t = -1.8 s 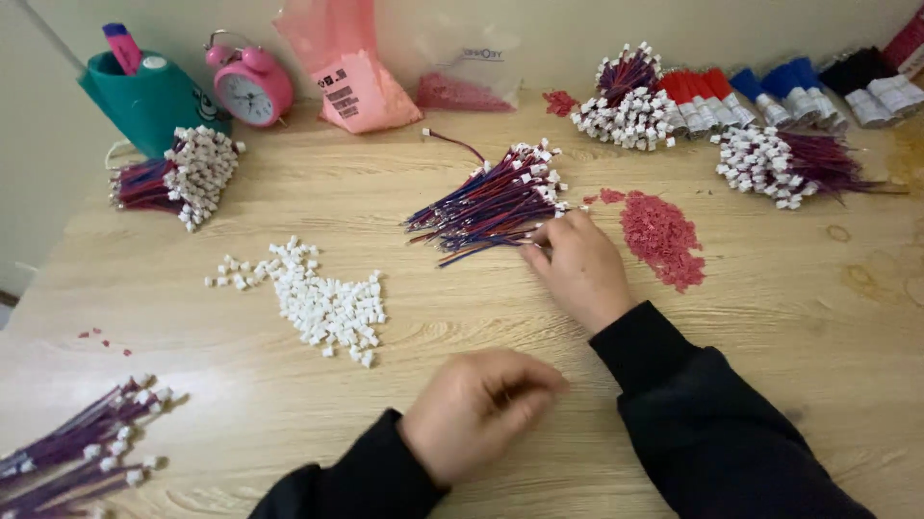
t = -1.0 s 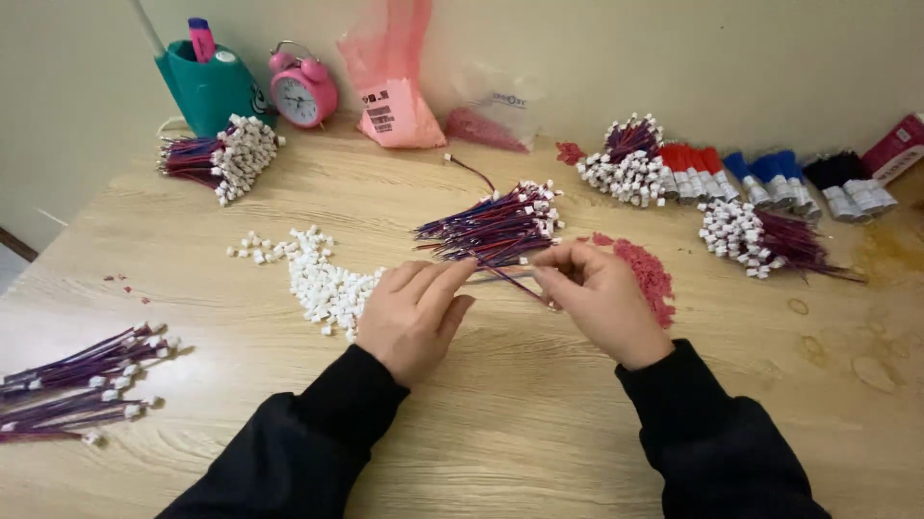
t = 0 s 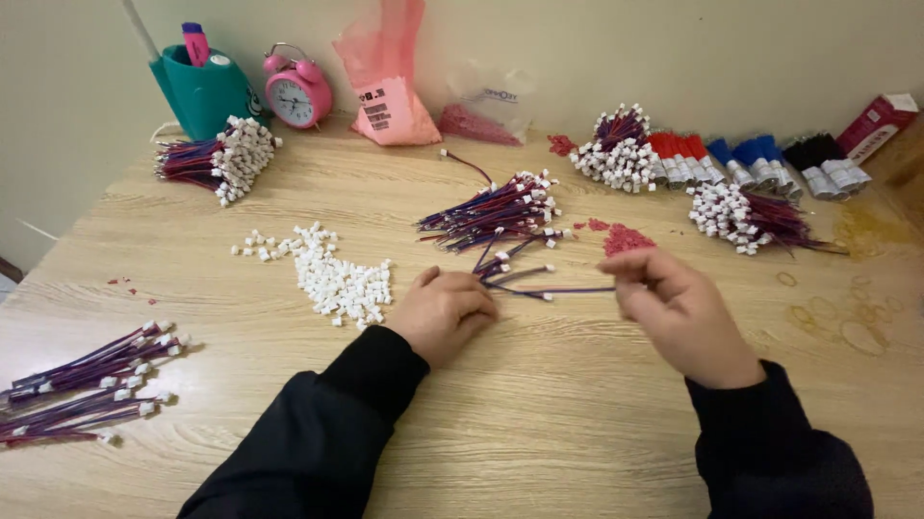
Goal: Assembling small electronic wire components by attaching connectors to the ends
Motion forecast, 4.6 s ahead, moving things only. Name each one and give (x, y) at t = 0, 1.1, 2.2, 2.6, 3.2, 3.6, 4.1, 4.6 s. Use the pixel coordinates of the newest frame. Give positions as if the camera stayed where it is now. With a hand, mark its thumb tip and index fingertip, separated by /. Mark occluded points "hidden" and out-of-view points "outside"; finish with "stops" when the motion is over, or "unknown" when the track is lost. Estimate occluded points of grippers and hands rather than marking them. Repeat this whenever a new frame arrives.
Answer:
red and blue wire pair with white plug: (566, 290) (524, 317) (515, 322) stops
left hand: (491, 318)/(493, 313) (468, 324)/(474, 321) (494, 320)/(494, 320) (503, 327)/(500, 321) (392, 259)/(378, 249) (391, 263)/(388, 260) (475, 317)/(480, 304) (483, 323)/(489, 311)
right hand: (625, 297)/(605, 269) (575, 318)/(561, 288) (521, 320)/(512, 327) (519, 326)/(506, 322) (513, 324)/(510, 330) stops

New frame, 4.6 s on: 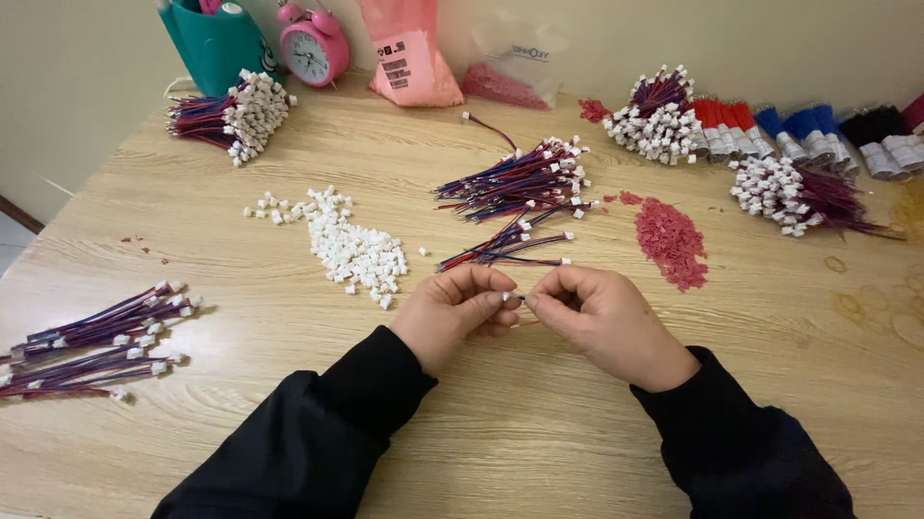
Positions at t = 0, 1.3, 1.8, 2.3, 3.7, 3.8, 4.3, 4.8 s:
red and blue wire pair with white plug: (537, 301) (542, 303) (543, 305) (538, 299) (534, 299) (532, 300) (543, 334) (532, 338)
small white connector housing: (507, 297) (512, 298) (514, 303) (505, 295) (502, 293) (502, 294) (485, 328) (482, 333)
left hand: (502, 297)/(509, 285) (504, 297)/(509, 290) (506, 301)/(512, 291) (500, 292)/(505, 282) (498, 293)/(503, 284) (499, 293)/(504, 284) (483, 317)/(487, 310) (468, 285)/(477, 271)
right hand: (535, 303)/(532, 305) (527, 307)/(535, 314) (527, 309)/(533, 317) (526, 293)/(514, 295) (524, 298)/(532, 305) (518, 297)/(526, 308) (565, 274)/(567, 259) (584, 252)/(578, 232)

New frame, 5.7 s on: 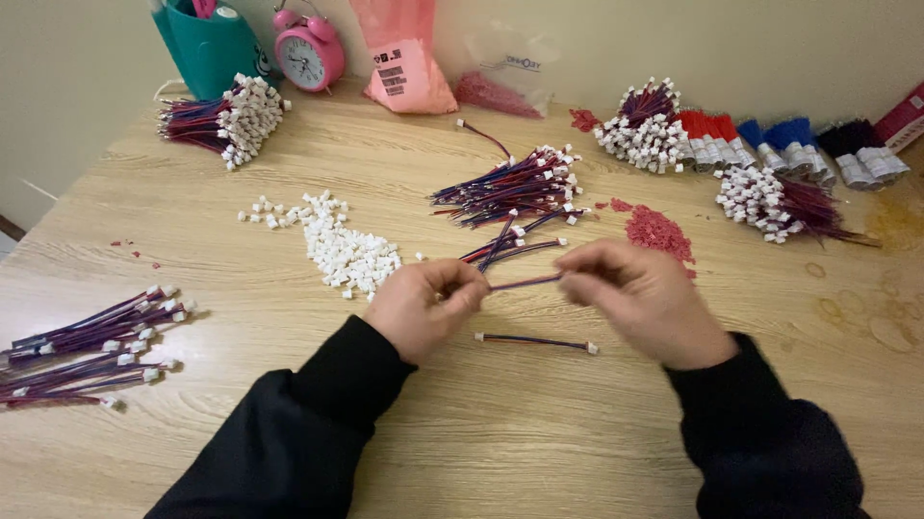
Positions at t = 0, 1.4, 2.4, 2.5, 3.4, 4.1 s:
red and blue wire pair with white plug: (523, 283) (515, 293) (521, 302) (532, 297) (534, 300) (532, 305)
left hand: (480, 291)/(485, 291) (497, 292)/(496, 289) (499, 303)/(503, 296) (455, 271)/(459, 259) (491, 290)/(494, 278) (496, 289)/(508, 286)
right hand: (563, 284)/(557, 269) (521, 293)/(515, 298) (520, 302)/(515, 300) (527, 295)/(520, 296) (528, 303)/(528, 304) (525, 308)/(526, 315)

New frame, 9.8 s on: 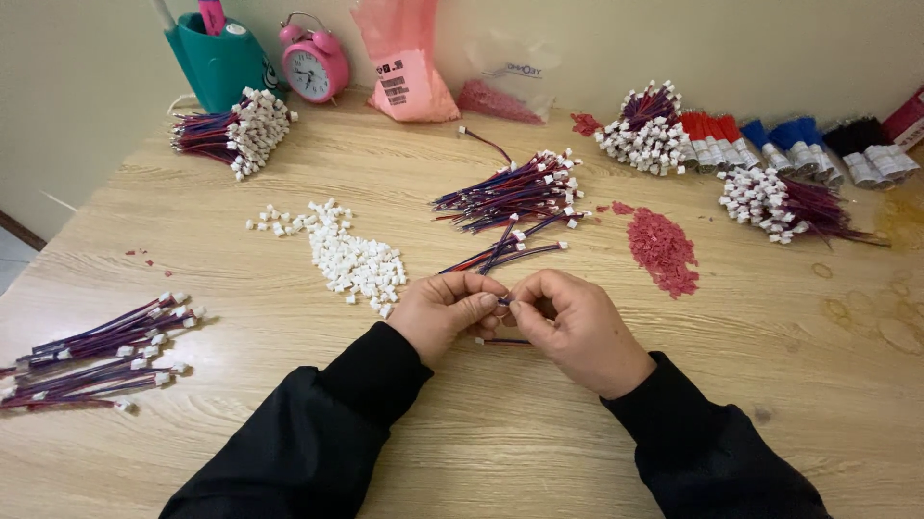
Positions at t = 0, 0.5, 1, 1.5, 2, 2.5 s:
red and blue wire pair with white plug: (518, 303) (518, 304) (518, 307) (545, 329) (540, 335) (525, 345)
small white connector housing: (500, 300) (498, 300) (501, 305) (494, 313) (486, 324) (477, 336)
left hand: (496, 299)/(501, 290) (493, 297)/(502, 289) (495, 301)/(501, 294) (500, 319)/(506, 311) (513, 338)/(513, 331) (503, 285)/(489, 241)
right hand: (516, 307)/(520, 309) (517, 308)/(521, 309) (507, 308)/(515, 311) (538, 211)/(529, 202) (512, 223)/(507, 222) (513, 275)/(502, 235)

